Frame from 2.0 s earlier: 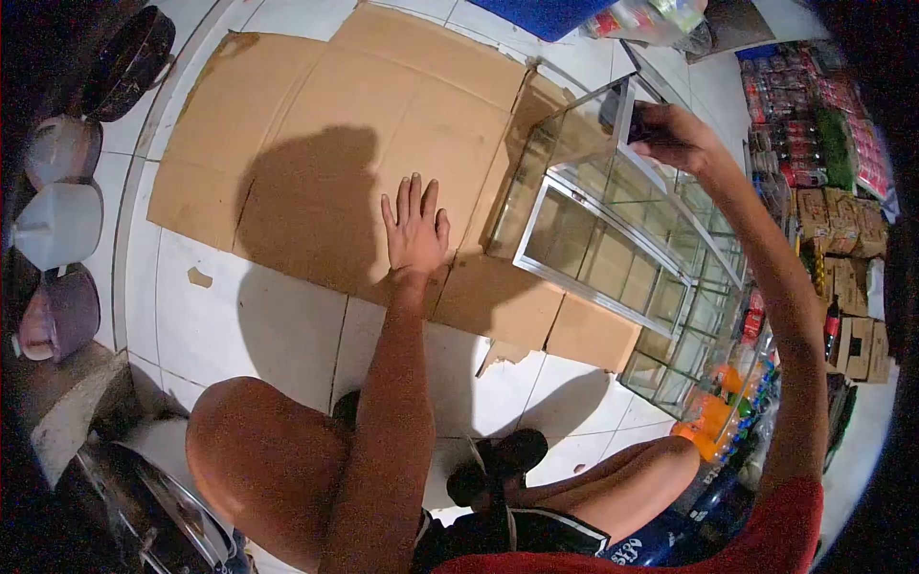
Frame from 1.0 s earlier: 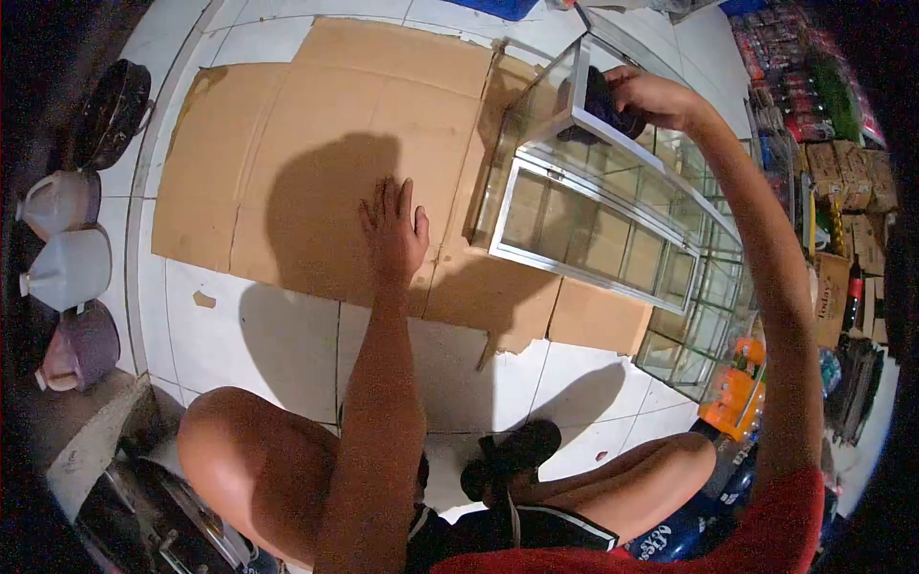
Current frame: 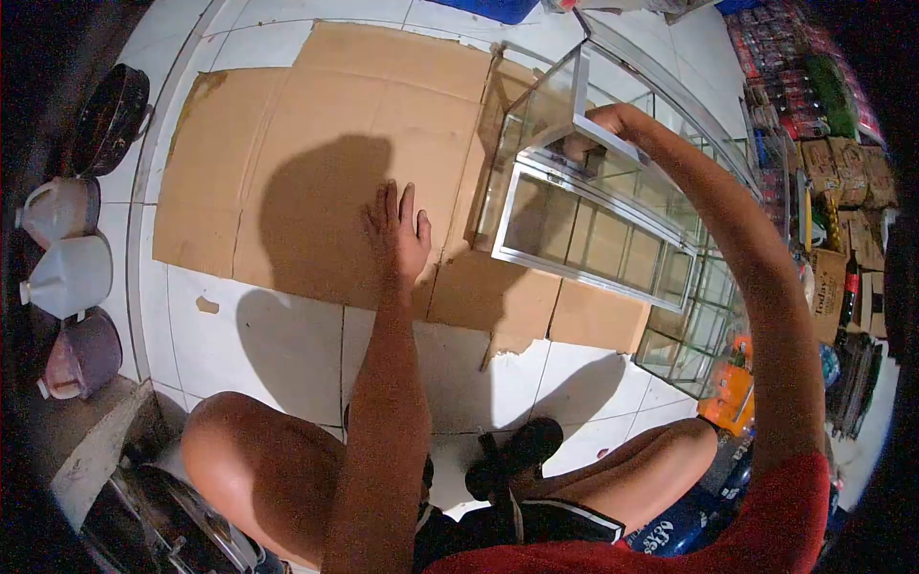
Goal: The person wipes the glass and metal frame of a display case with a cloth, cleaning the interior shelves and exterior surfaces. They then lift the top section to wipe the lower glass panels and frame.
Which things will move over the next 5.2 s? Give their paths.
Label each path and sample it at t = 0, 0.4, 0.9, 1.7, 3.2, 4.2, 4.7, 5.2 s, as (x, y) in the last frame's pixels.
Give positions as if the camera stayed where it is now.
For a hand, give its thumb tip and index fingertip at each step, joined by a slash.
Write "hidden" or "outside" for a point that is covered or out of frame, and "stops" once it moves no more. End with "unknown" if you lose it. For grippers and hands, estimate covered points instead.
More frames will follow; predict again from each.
dark purple cloth: (572, 149) (616, 119) (575, 150) (594, 142) hidden (644, 117) (751, 300) (641, 86)
left hand: (421, 212)/(408, 184) (423, 211)/(411, 185) (421, 212)/(409, 185) (423, 213)/(410, 185) (425, 213)/(412, 186) (430, 217)/(419, 188) (453, 166)/(440, 165) (641, 39)/(605, 38)
right hand: (574, 158)/(574, 162) (641, 134)/(603, 123) (582, 159)/(571, 153) (604, 155)/(582, 145) (582, 125)/(575, 113) (641, 109)/(635, 119) (767, 303)/(758, 292) (644, 89)/(636, 78)

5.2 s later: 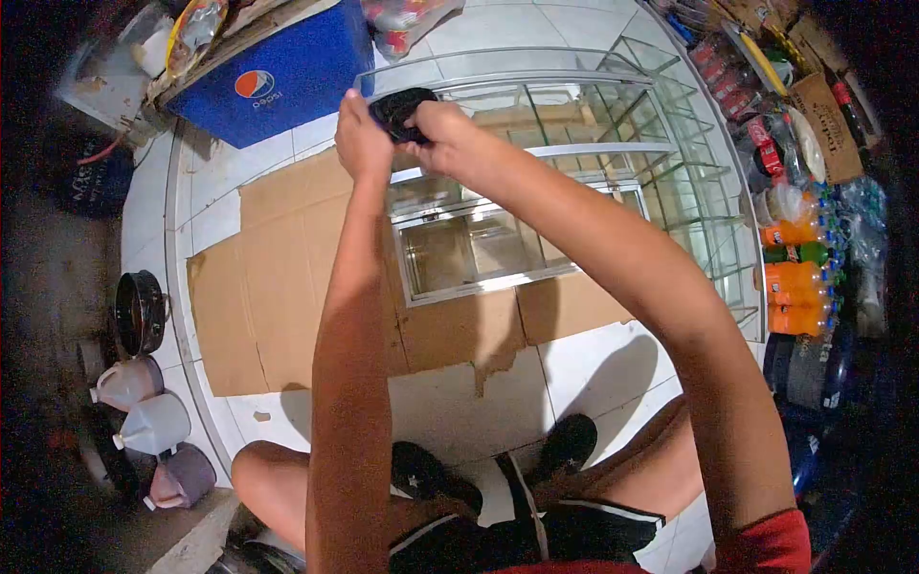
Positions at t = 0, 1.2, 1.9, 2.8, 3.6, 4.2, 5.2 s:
dark purple cloth: (401, 112) hidden (558, 33) (540, 112) (531, 133) (554, 155) (544, 135)
left hand: (355, 90)/(358, 100) (342, 101)/(352, 95) (362, 104)/(348, 93) (405, 106)/(377, 86) (417, 105)/(380, 87) (412, 106)/(377, 87) (408, 106)/(372, 85)
right hand: (401, 114)/(394, 109) (371, 139)/(382, 139) (592, 46)/(589, 42) (551, 124)/(535, 104) (544, 146)/(533, 135) (560, 141)/(554, 139) (549, 140)/(553, 138)

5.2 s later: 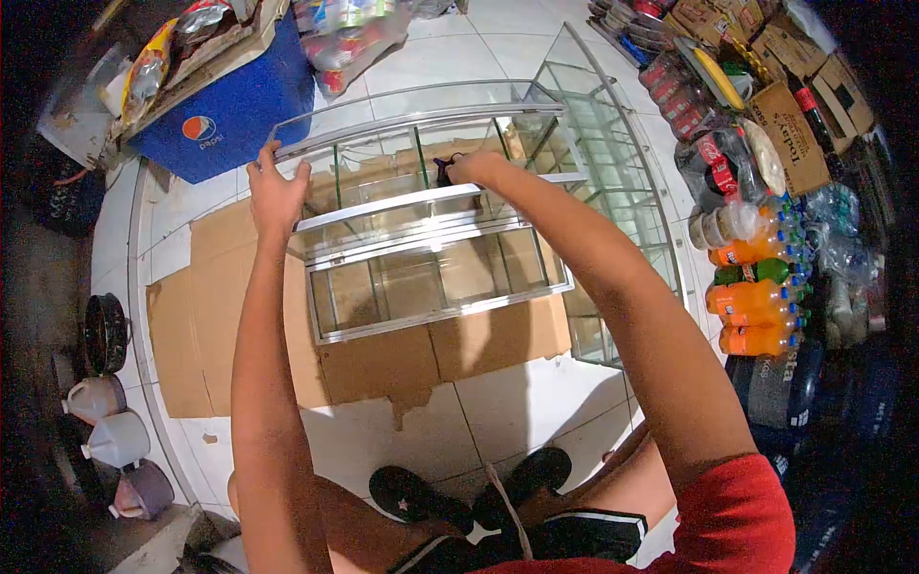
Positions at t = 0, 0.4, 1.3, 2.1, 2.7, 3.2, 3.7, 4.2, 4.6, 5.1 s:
dark purple cloth: (448, 174) (437, 173) (449, 173) (439, 181) (445, 175) (433, 171) (459, 174) (477, 199) (466, 203) (468, 202)
right hand: (451, 179)/(460, 176) (448, 181)/(447, 177) (462, 187)/(455, 182) (462, 187)/(459, 177) (444, 173)/(446, 177) (439, 206)/(427, 196) (463, 188)/(465, 180) (467, 207)/(467, 206) (456, 213)/(457, 202) (445, 214)/(445, 209)

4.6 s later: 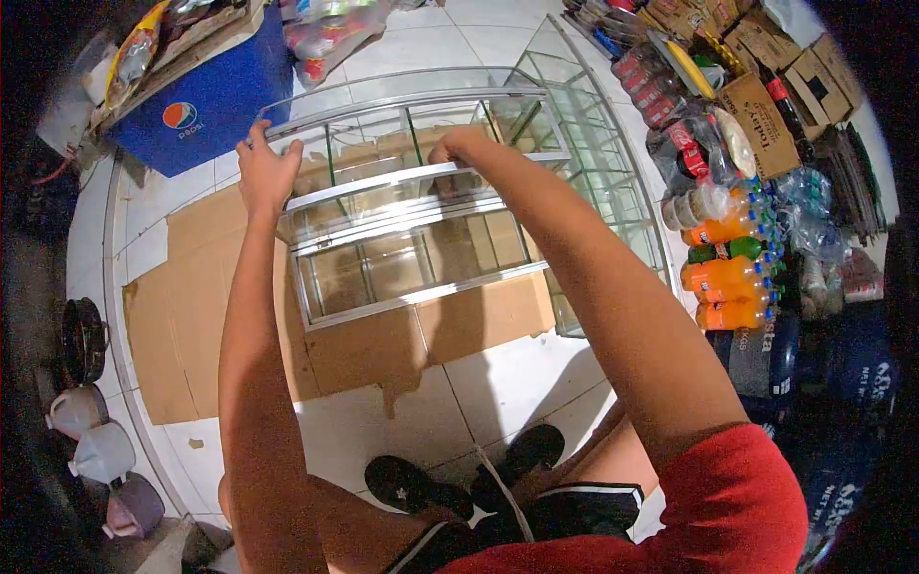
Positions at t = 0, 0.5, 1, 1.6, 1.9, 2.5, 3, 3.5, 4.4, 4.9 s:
dark purple cloth: (452, 184) (455, 182) (451, 183) (456, 148) (459, 170) (452, 183) (450, 174) (445, 132) (434, 162) (434, 153)
right hand: (443, 193)/(442, 184) (433, 193)/(432, 189) (432, 186)/(435, 186) (442, 147)/(443, 147) (449, 176)/(444, 169) (443, 188)/(441, 184) (445, 168)/(449, 162) (453, 122)/(454, 119) (439, 189)/(436, 191) (419, 163)/(417, 155)

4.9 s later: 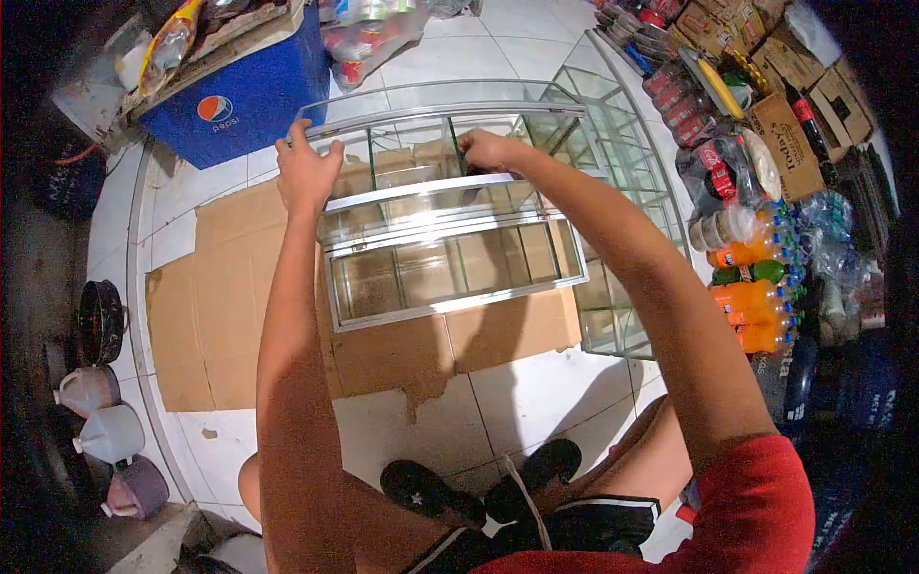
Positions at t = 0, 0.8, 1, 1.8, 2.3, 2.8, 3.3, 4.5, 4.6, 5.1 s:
dark purple cloth: (474, 164) (384, 158) (387, 169) (420, 176) (404, 151) (400, 183) (434, 205) (575, 137) (553, 138) (541, 171)
right hand: (458, 172)/(457, 165) (395, 156)/(382, 131) (395, 179)/(381, 157) (419, 183)/(415, 175) (413, 166)/(413, 148) (418, 186)/(422, 179) (415, 197)/(415, 187) (576, 133)/(581, 129) (556, 140)/(562, 134) (537, 174)/(530, 177)

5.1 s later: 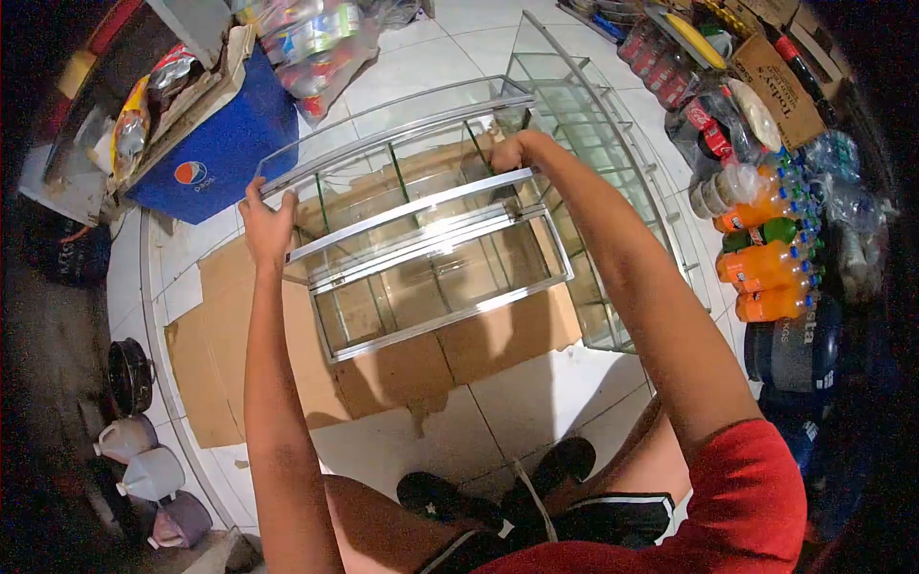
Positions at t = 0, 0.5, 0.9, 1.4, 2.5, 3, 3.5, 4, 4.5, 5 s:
dark purple cloth: (503, 172) (504, 191) (514, 189) hidden hidden (514, 159) (496, 155) (485, 163) (492, 130) (491, 160)
right hand: (498, 177)/(493, 181) (505, 193)/(494, 191) (499, 199)/(502, 198) (504, 169)/(500, 164) (506, 192)/(508, 191) (506, 167)/(501, 174) (493, 152)/(491, 149) (469, 148)/(473, 158) (496, 132)/(487, 120) (515, 161)/(512, 161)

